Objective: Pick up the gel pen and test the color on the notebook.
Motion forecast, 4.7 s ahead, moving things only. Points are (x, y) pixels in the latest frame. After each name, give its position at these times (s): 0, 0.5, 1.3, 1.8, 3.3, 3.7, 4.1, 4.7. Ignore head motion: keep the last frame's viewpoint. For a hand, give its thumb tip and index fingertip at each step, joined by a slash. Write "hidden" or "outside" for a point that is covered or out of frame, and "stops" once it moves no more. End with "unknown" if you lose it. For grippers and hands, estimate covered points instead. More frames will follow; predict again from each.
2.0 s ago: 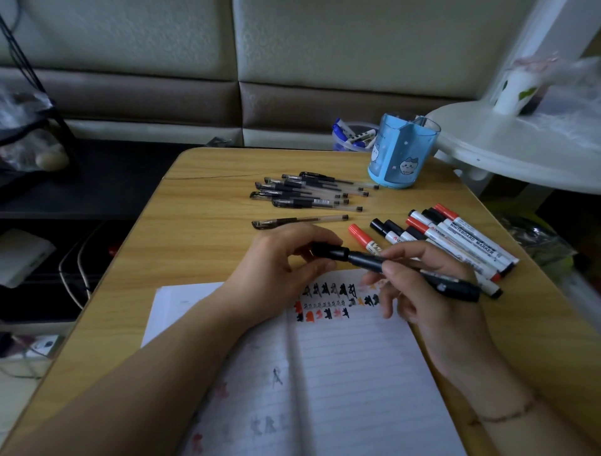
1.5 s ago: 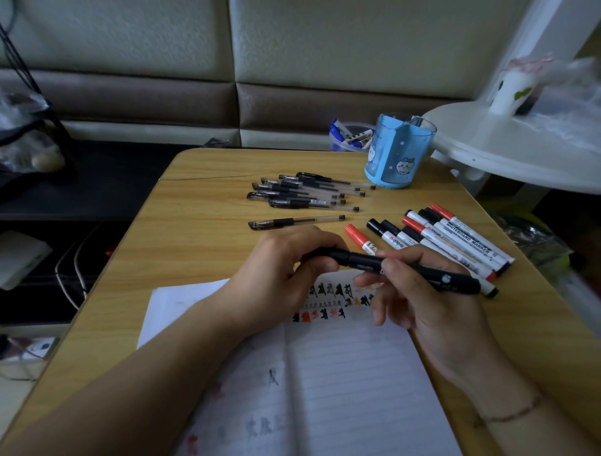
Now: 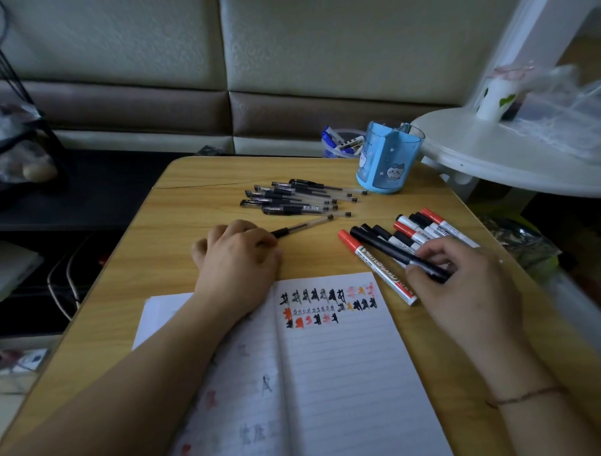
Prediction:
black marker: (399, 254) (366, 245) stops
black gel pen with clear barrel: (300, 228) (311, 210) (400, 291) (410, 289) (411, 288) (407, 285) (390, 289) (358, 265)
left hand: (277, 242)/(278, 238) (265, 220)/(277, 213) (364, 299)/(359, 296) (312, 251)/(320, 225) (321, 259)/(327, 252) (327, 262)/(340, 255) (332, 274)/(349, 269) (329, 258)/(336, 243)
right hand: (406, 266)/(412, 258) (370, 272)/(366, 272) (366, 288)/(364, 301) (348, 285)/(374, 304) (366, 271)/(360, 278) (367, 267)/(365, 274) (362, 283)/(349, 276) (364, 272)/(361, 263)

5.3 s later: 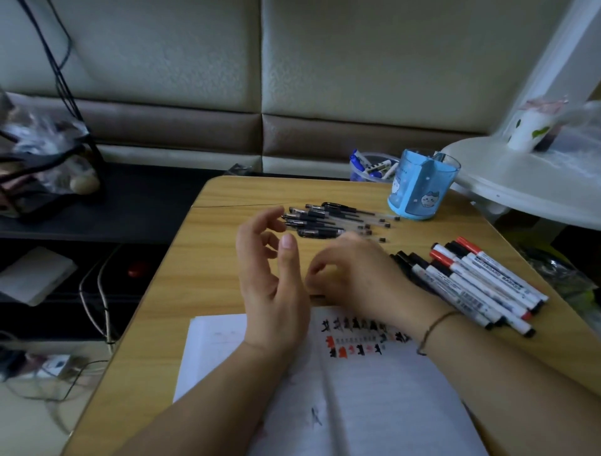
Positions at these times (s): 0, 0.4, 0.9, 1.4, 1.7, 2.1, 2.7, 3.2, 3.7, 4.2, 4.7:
black gel pen with clear barrel: (327, 227) (329, 229) (379, 260) (441, 309) (458, 322) (459, 323) (456, 324) (492, 324) (450, 321) (440, 317) (392, 273)
left hand: (282, 236)/(282, 212) (278, 233)/(279, 210) (350, 263)/(344, 262) (389, 303)/(390, 289) (337, 264)/(347, 238) (360, 288)/(360, 259) (361, 293)/(360, 270) (365, 296)/(366, 278) (379, 312)/(376, 292) (380, 314)/(383, 284) (340, 252)/(338, 222)
right hand: (302, 276)/(307, 279) (364, 235)/(364, 235) (427, 245)/(419, 246) (417, 286)/(392, 294) (389, 320)/(406, 333) (393, 314)/(427, 339) (394, 317)/(425, 339) (418, 305)/(423, 316) (416, 316)/(400, 306) (408, 315)/(393, 303) (412, 270)/(405, 260)

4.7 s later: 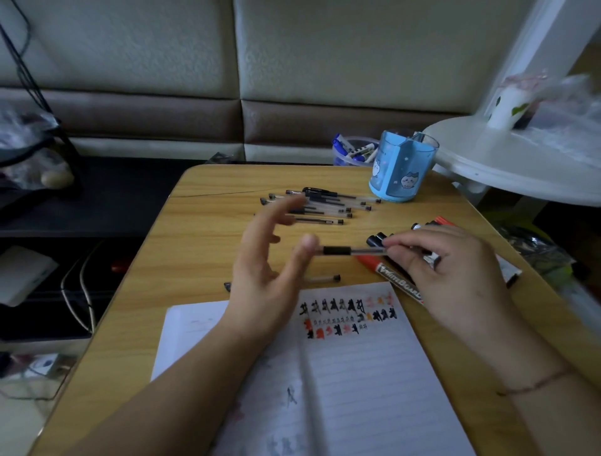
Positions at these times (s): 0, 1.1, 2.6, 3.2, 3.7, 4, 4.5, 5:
black gel pen with clear barrel: (362, 251) (279, 278) stops
black gel pen with barcode label: (300, 220) (306, 213) (437, 298) (434, 299) (438, 297) (442, 298) (416, 295) (415, 293)
left hand: (310, 233)/(309, 203) (271, 224)/(265, 199) (322, 258)/(332, 223) (333, 263)/(335, 234) (337, 262)/(340, 249) (334, 261)/(343, 251) (347, 275)/(358, 264) (345, 272)/(361, 267)
right hand: (386, 248)/(380, 239) (333, 207)/(340, 205) (379, 291)/(413, 314) (379, 295)/(411, 316) (381, 287)/(414, 313) (405, 283)/(387, 282) (380, 290)/(372, 287) (378, 285)/(372, 283)

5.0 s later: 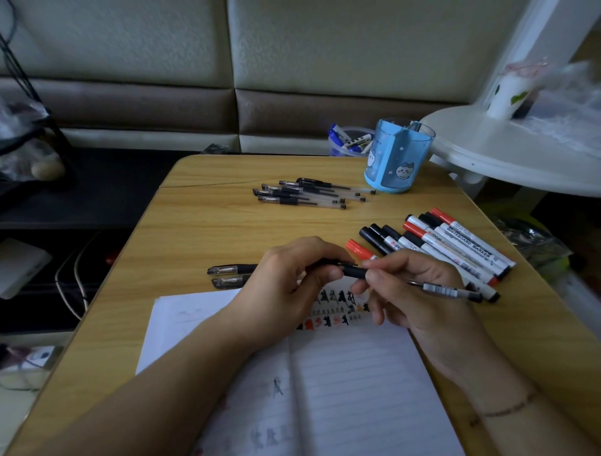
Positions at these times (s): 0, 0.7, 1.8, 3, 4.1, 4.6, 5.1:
black gel pen with barcode label: (402, 281) (282, 226) (263, 258) stops
black gel pen with clear barrel: (302, 202) (302, 202) (301, 202) (434, 299) (436, 293) (419, 287) (405, 281)
left hand: (335, 261)/(350, 256) (268, 213)/(251, 178) (256, 211)/(240, 180) (297, 236)/(312, 202) (320, 248)/(317, 241) (332, 262)/(328, 242) (348, 276)/(350, 262)
right hand: (365, 274)/(361, 273) (312, 223)/(313, 222) (322, 198)/(329, 196) (364, 290)/(398, 312) (376, 286)/(406, 310) (392, 285)/(385, 272) (395, 283)/(378, 273)

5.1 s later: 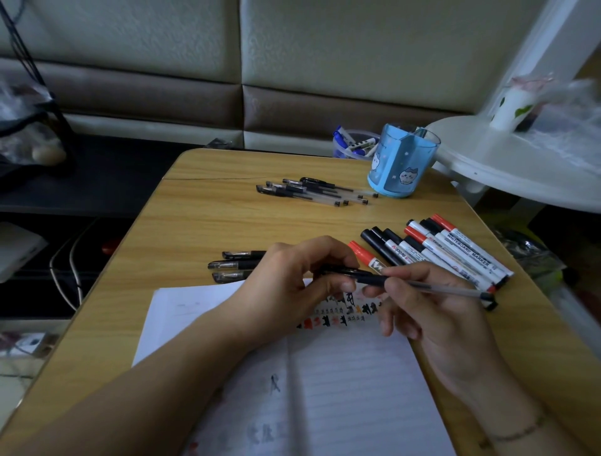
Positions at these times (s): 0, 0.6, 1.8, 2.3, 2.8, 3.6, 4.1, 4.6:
black gel pen with clear barrel: (408, 284) (371, 268) (259, 243) stops
black gel pen with clear barrel: hidden (331, 185) (334, 185) (360, 259) (408, 303) (444, 296) stops
left hand: (350, 277)/(353, 263) (337, 257)/(337, 252) (271, 205)/(267, 183) (338, 241)/(335, 231) (371, 298)/(361, 303) (330, 250)/(343, 244) (330, 252)/(345, 245) (332, 253)/(349, 245)
right hand: (399, 285)/(382, 275) (391, 283)/(385, 273) (370, 189)/(362, 173) (419, 260)/(414, 229) (391, 284)/(372, 301) (382, 288)/(410, 313) stops

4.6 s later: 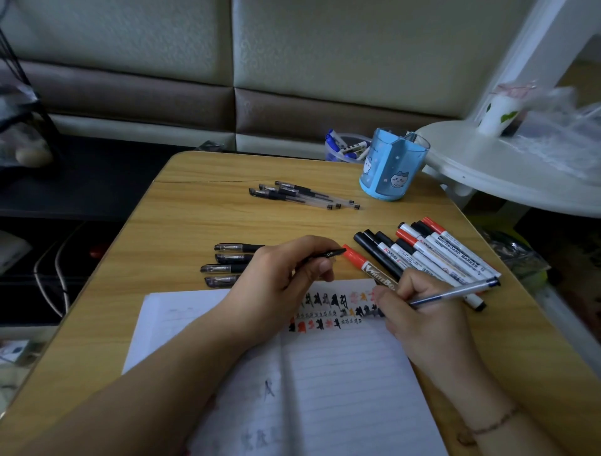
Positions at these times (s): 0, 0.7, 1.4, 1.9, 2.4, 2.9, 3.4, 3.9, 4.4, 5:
black gel pen with clear barrel: (432, 299) (421, 303) (407, 296) (374, 276) (277, 234) (261, 244) stops
black gel pen with clear barrel: (315, 193) (315, 193) (315, 193) (315, 193) (315, 193) (312, 191) (322, 185) (379, 255) (439, 307) (432, 301)
left hand: (326, 257)/(341, 248) (333, 263)/(354, 252) (343, 276)/(369, 269) (326, 257)/(339, 252) (336, 269)/(341, 265) (326, 256)/(331, 256) (322, 252)/(329, 249) (334, 260)/(329, 262) (312, 256)/(333, 235) (330, 266)/(341, 243)
right hand: (373, 290)/(404, 315) (384, 296)/(380, 288) (369, 293)/(367, 290) (392, 279)/(386, 280) (298, 228)/(301, 241) (330, 200)/(333, 193) (332, 189)/(333, 187) (352, 259)/(355, 261) (374, 294)/(376, 303) (369, 293)/(397, 319)

